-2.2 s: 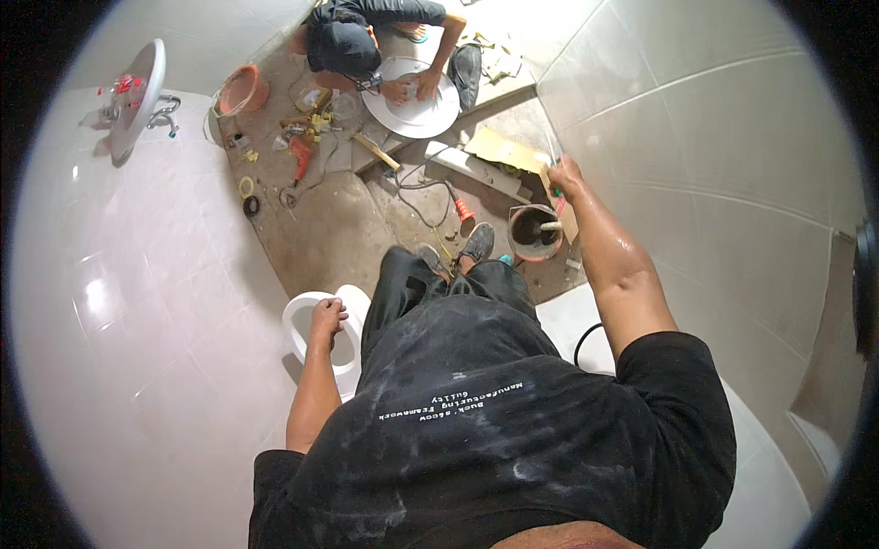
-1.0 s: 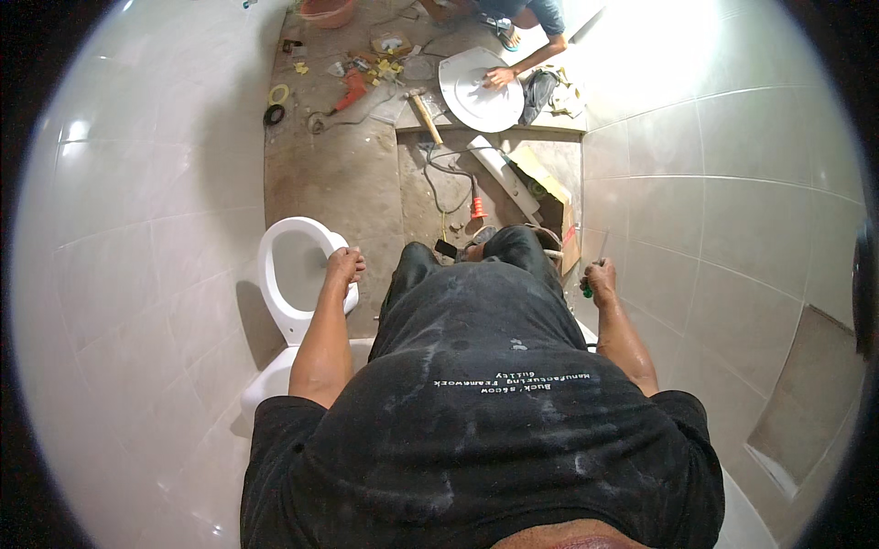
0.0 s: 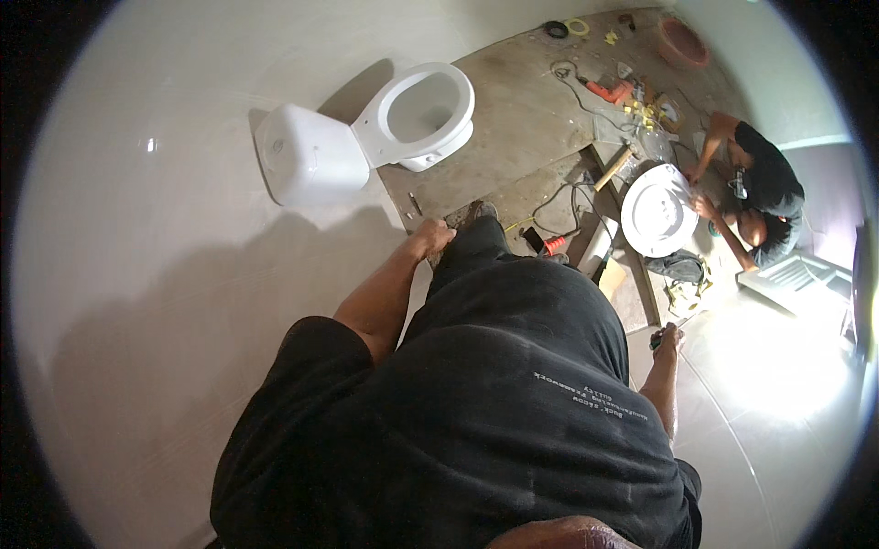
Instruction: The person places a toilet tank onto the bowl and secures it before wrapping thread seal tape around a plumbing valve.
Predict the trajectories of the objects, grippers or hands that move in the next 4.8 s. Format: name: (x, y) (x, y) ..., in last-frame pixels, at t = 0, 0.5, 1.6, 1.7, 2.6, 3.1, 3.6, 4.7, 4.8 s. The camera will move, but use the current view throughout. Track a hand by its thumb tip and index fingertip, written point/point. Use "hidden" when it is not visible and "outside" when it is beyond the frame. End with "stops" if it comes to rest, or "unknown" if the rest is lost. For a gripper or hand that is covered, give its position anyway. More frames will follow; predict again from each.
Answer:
green-handled screwdriver: (666, 334) hidden (608, 330) (587, 319) (512, 228) (554, 226) (562, 145) (560, 117) (558, 120)
left hand: (455, 233)/(445, 236) (546, 213)/(538, 210) (455, 172)/(455, 185) (438, 173)/(435, 185) (434, 226)/(432, 229) (432, 264)/(431, 275) (458, 203)/(453, 191) (423, 180)/(417, 180) (421, 185)/(415, 185)
right hand: (668, 323)/(665, 328) (653, 311)/(653, 314) (608, 316)/(608, 322) (588, 307)/(589, 314) (512, 253)/(525, 245) (561, 259)/(564, 261) (565, 160)/(571, 159) (561, 125)/(567, 123) (557, 126)/(566, 125)

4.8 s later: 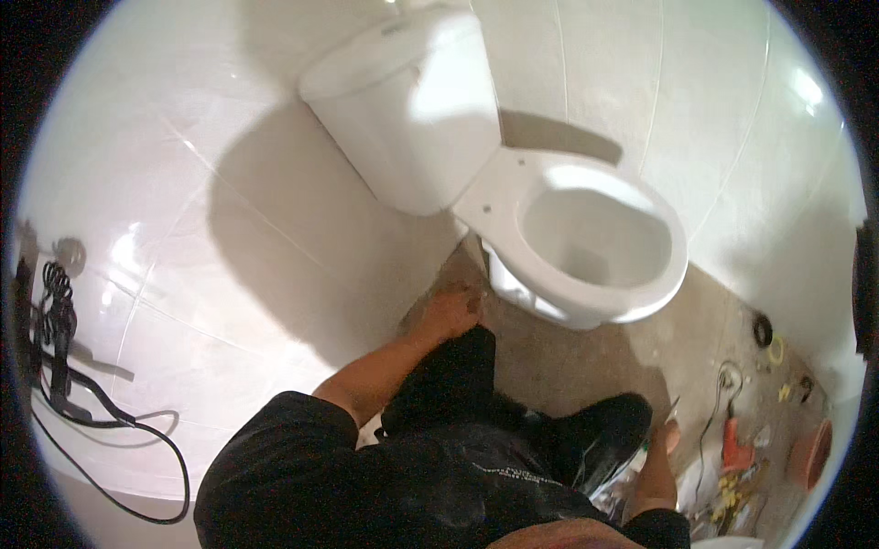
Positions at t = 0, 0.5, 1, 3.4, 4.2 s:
green-handled screwdriver: (670, 416) (685, 449) (661, 456) stops
left hand: (478, 307)/(474, 297) (496, 293)/(494, 287) (453, 339)/(459, 322) (491, 283)/(510, 278) (539, 378)/(545, 383)
right hand: (660, 419)/(666, 427) (677, 447)/(682, 457) (617, 467)/(634, 466) (570, 464)/(607, 478) (577, 464)/(598, 491)

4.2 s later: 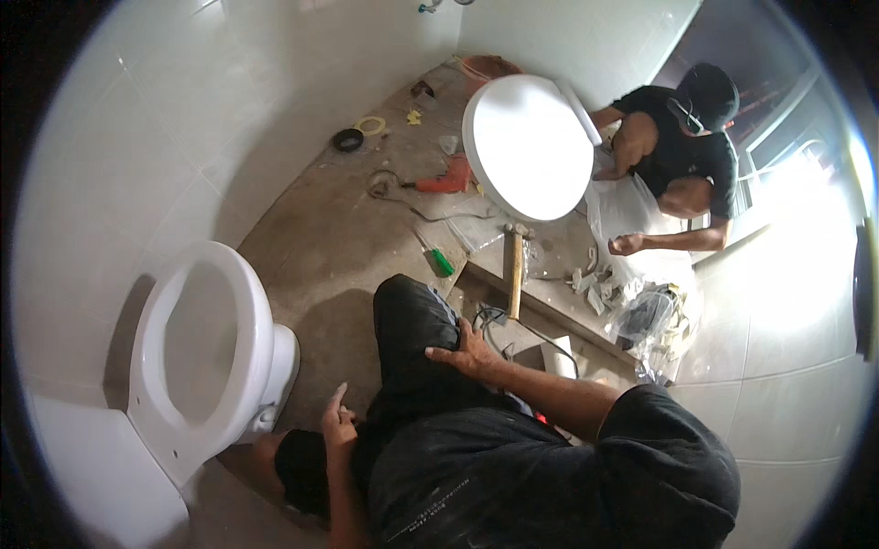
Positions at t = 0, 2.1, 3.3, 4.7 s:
chrome valve with black knob: hidden (469, 152) (453, 189) (339, 361)
small clear plastic wrapper: hidden (472, 163) (456, 208) (353, 340)
left hand: (340, 399)/(345, 391) (222, 365)/(208, 359) (233, 352)/(214, 349) (305, 365)/(319, 352)
right hand: (429, 355)/(465, 321) (461, 171)/(468, 162) (464, 188)/(464, 170) (373, 346)/(363, 328)

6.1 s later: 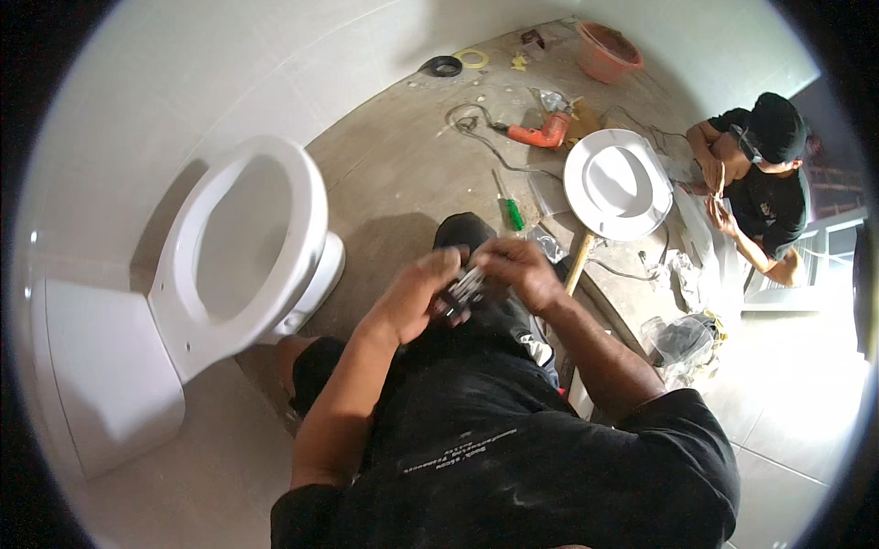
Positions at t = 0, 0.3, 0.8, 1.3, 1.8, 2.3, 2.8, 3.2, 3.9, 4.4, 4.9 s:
chrome valve with black knob: (461, 291) (391, 338) (374, 386) (381, 366) (384, 362) (374, 378) (366, 364) (369, 370) (401, 280) (394, 344) (376, 360)
small blue ring: hidden hidden hidden hidden (554, 123) (554, 123) (554, 123) (572, 142) (454, 230) (404, 298) (403, 322)
white toilet seat with lid: (617, 184) (617, 184) (617, 184) (617, 184) (630, 204) (649, 229) stops
left hand: (451, 253)/(470, 261) (388, 321)/(398, 323) (360, 370)/(375, 376) (371, 351)/(384, 357) (380, 371)/(388, 350) (368, 364)/(375, 373) (357, 345)/(367, 355) (362, 351)/(368, 358) (400, 277)/(398, 265) (396, 340)/(396, 326) (381, 365)/(372, 350)
right hand: (481, 258)/(474, 263) (513, 178)/(518, 171) (533, 134)/(564, 130) (570, 130)/(580, 132) (588, 175)/(590, 177) (616, 161)/(616, 160) (585, 166)/(592, 169) (582, 138)/(578, 140) (468, 213)/(458, 207) (420, 312)/(413, 309) (403, 357)/(375, 321)

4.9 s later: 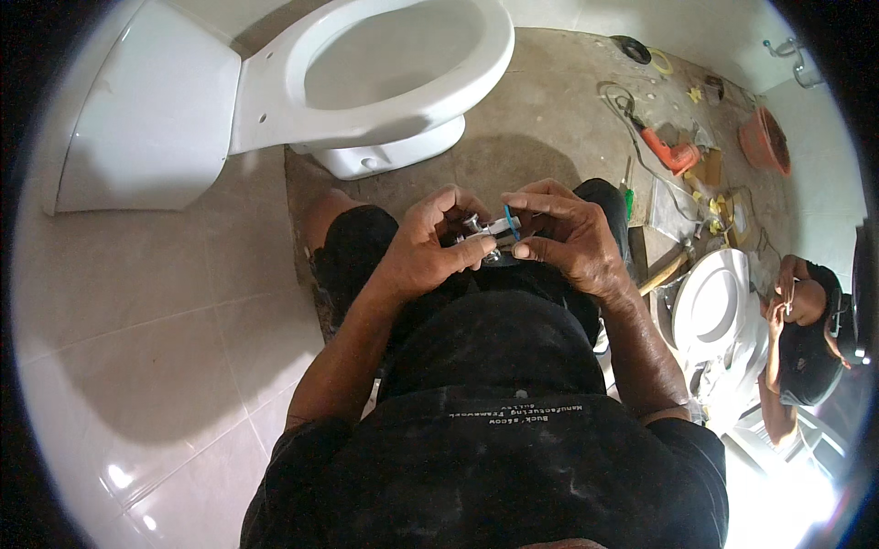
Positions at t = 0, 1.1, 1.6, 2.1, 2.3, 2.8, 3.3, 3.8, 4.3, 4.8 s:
chrome valve with black knob: (488, 236) (452, 188) (461, 187) (436, 213) (415, 218) (447, 147) (437, 116) (429, 110) (449, 113) (394, 111)
small blue ring: (511, 224) (457, 180) (451, 183) (412, 204) (395, 206) (412, 120) hidden hidden hidden hidden
large clear plastic bag: (676, 412) (676, 412) (676, 412) (676, 412) (676, 412) (675, 418) (684, 412) (670, 429) stops
left hand: (492, 244)/(487, 225) (447, 197)/(449, 172) (420, 173)/(444, 168) (405, 192)/(432, 193) (398, 187)/(421, 190) (460, 106)/(465, 116) (460, 76)/(454, 81) (455, 72)/(446, 80) (469, 73)/(462, 83) (408, 66)/(408, 79)
right hand: (518, 250)/(510, 200) (463, 221)/(484, 186) (476, 211)/(484, 179) (489, 231)/(495, 197) (576, 228)/(588, 208) (651, 375)/(664, 381) (668, 416)/(687, 415) (673, 416)/(678, 424) (673, 418)/(684, 429) (677, 416)/(671, 424)

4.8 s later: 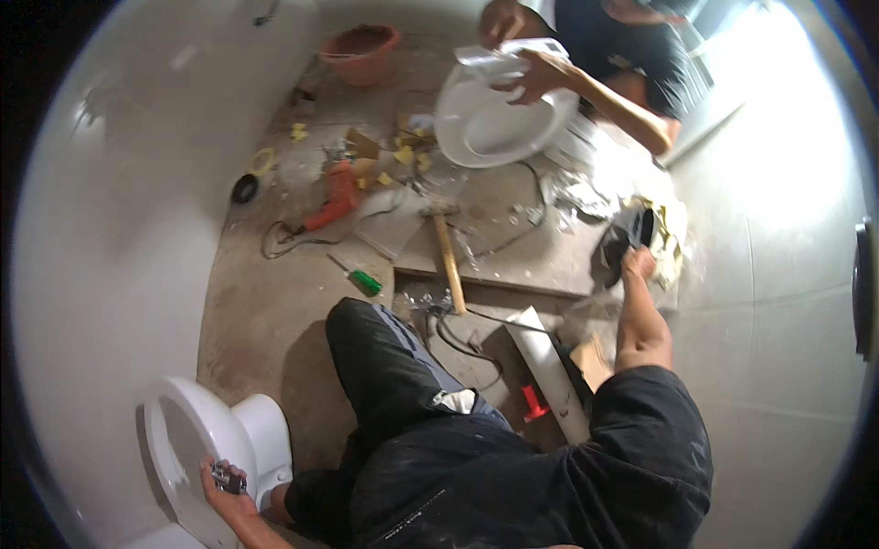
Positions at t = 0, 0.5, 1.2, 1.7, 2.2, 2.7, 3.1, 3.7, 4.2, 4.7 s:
chrome valve with black knob: (228, 479) (219, 475) (215, 469) (218, 468) (224, 469) (290, 453) (300, 432) (276, 469) (284, 484) (295, 490)
orange spool of thread seal tape: hidden hidden (613, 250) (618, 244) (609, 239) (597, 232) (395, 301) (286, 426) (273, 458) (264, 451)
left hand: (199, 462)/(210, 457) (193, 454)/(203, 451) (192, 446)/(202, 446) (193, 447)/(203, 447) (200, 450)/(210, 449) (276, 433)/(279, 431) (295, 421)/(283, 392) (289, 463)/(287, 453) (287, 476)/(285, 461) (290, 480)/(294, 471)
right hand: (627, 249)/(634, 257) (626, 251)/(630, 252) (606, 266)/(612, 250) (607, 252)/(607, 247) (617, 247)/(622, 243) (596, 240)/(604, 238) (405, 306)/(402, 285) (283, 429)/(269, 405) (283, 474)/(259, 439) (251, 451)/(249, 436)

